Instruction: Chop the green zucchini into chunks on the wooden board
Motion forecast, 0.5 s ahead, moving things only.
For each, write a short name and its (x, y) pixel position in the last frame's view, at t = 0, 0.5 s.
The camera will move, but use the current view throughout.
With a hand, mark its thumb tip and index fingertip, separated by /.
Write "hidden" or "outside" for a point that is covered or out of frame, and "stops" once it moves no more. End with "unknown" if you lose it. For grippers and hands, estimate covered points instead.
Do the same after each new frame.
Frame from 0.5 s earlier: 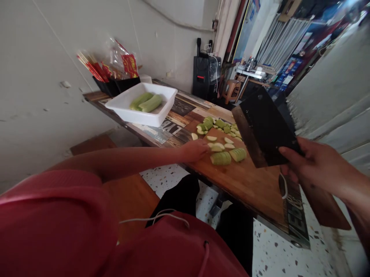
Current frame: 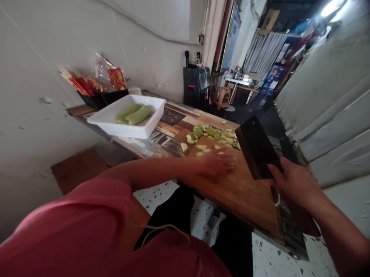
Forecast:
dark cleaver: (261, 154) (260, 165)
bunch of green zucchini slices: (222, 148) (227, 137)
left hand: (225, 170)/(234, 170) (216, 148)/(223, 147)
right hand: (271, 165)/(272, 171) (272, 176)/(277, 180)

